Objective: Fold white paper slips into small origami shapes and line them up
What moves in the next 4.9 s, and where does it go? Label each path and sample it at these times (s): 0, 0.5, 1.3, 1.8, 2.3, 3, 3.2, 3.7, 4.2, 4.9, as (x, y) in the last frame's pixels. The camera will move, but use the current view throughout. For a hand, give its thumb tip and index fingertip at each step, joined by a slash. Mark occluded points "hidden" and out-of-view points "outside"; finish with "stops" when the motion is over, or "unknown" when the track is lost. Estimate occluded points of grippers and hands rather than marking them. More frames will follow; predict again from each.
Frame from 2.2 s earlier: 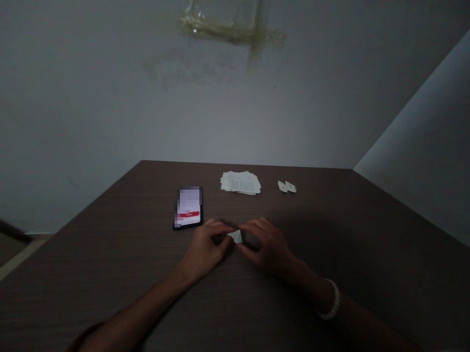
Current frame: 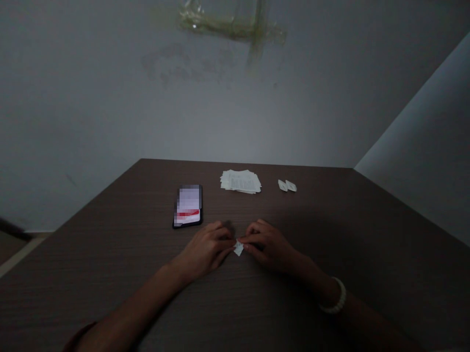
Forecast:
folded white paper slip: (239, 248) (238, 249) (238, 247) (240, 240) (240, 246) (239, 243) (239, 242) (238, 235) stops
left hand: (234, 248)/(237, 250) (235, 250)/(238, 251) (237, 251)/(235, 251) (237, 245)/(235, 250) (237, 244)/(233, 255) (237, 239)/(230, 255) (238, 239)/(234, 255) (237, 235)/(237, 248) stops
right hand: (245, 246)/(238, 244) (242, 249)/(240, 246) (242, 250)/(245, 243) (247, 240)/(247, 240) (244, 240)/(245, 245) (241, 237)/(241, 240) (242, 238)/(244, 242) (242, 237)/(240, 237) (241, 238)/(239, 240) (240, 240)/(240, 241)

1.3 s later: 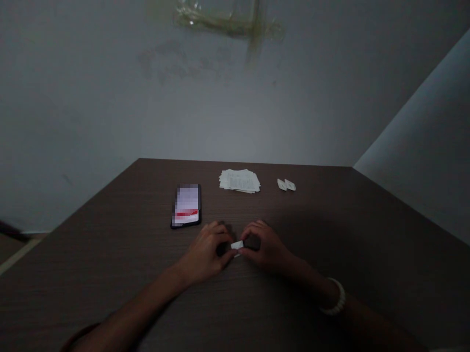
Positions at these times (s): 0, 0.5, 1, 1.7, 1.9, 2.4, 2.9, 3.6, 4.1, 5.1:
folded white paper slip: (237, 246) (238, 240) (239, 246) (238, 243) (238, 241) (237, 235) (236, 239) (238, 236) stops
left hand: (235, 251)/(234, 250) (236, 245)/(234, 250) (236, 244)/(232, 254) (236, 239)/(229, 255) (236, 239)/(233, 255) (236, 235)/(235, 248) (235, 235)/(235, 243) (236, 235)/(238, 241) (236, 237)/(237, 242) (235, 238)/(234, 244)
right hand: (241, 250)/(244, 242) (245, 239)/(246, 240) (242, 239)/(244, 245) (239, 237)/(240, 240) (241, 238)/(243, 242) (241, 236)/(239, 237) (239, 238)/(238, 240) (239, 240)/(239, 241) (241, 242)/(240, 245) (241, 236)/(242, 237)

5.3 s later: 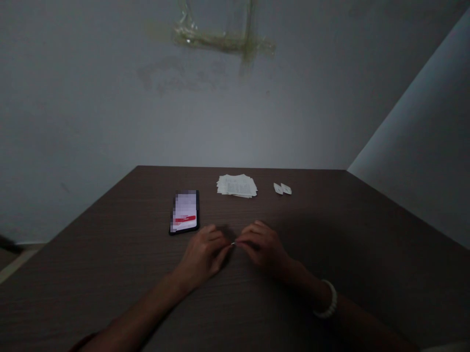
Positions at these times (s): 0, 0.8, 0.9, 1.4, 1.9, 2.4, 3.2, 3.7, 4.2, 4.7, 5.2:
left hand: (231, 246)/(231, 251) (229, 245)/(234, 251) (231, 246)/(234, 251) (233, 241)/(232, 245) (231, 239)/(232, 240) (229, 242)/(231, 239) (233, 250)/(236, 248) (230, 246)/(229, 253) (229, 248)/(228, 254) (230, 257)/(233, 258) (231, 253)/(231, 254)
right hand: (238, 242)/(237, 245) (240, 241)/(240, 245) (241, 241)/(241, 245) (243, 241)/(240, 245) (245, 240)/(242, 242) (250, 240)/(243, 235) (240, 245)/(243, 244) (237, 246)/(241, 247) (240, 247)/(242, 250) (243, 253)/(242, 251) (239, 251)/(239, 248)

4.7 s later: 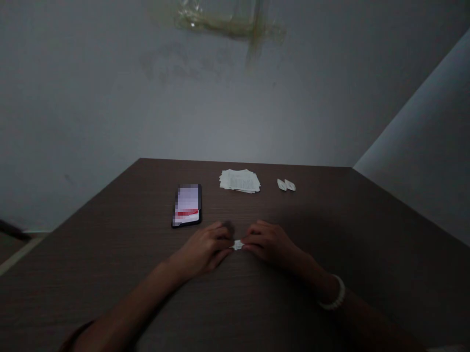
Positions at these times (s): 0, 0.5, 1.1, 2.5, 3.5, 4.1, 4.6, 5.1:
left hand: (231, 251)/(235, 251) (233, 247)/(233, 248) (234, 244)/(233, 251) (236, 243)/(238, 249) (230, 237)/(234, 244) (227, 240)/(232, 243) (224, 241)/(229, 244) (223, 247)/(237, 252)

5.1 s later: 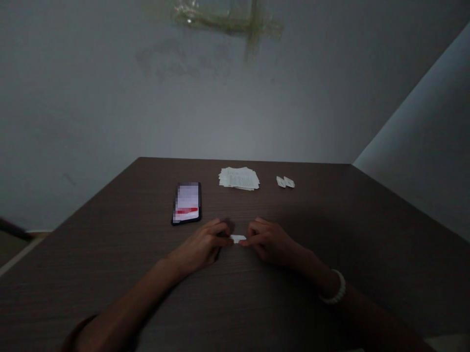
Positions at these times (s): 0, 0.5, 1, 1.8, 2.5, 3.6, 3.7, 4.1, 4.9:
folded white paper slip: (237, 239) (239, 238) (240, 239) (238, 238) (235, 237) (235, 235) (235, 234) (236, 234) (232, 230)
left hand: (222, 243)/(236, 248) (226, 246)/(239, 248) (232, 248)/(238, 249) (223, 248)/(238, 244) (220, 241)/(225, 242) (231, 240)/(238, 235) (231, 240)/(239, 235) (232, 237)/(239, 234) (223, 229)/(234, 230)
right hand: (251, 241)/(242, 247) (245, 242)/(248, 243) (254, 249)/(261, 254) (251, 255)/(248, 255) (248, 249)/(247, 249) (245, 230)/(244, 234) (245, 229)/(244, 233) (245, 231)/(245, 235) (242, 231)/(242, 230)

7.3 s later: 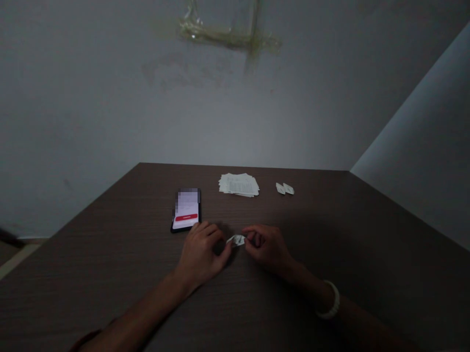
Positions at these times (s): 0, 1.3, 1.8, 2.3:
right hand: (247, 242)/(242, 234) (241, 242)/(242, 243) (242, 243)/(241, 249) (240, 249)/(238, 245)

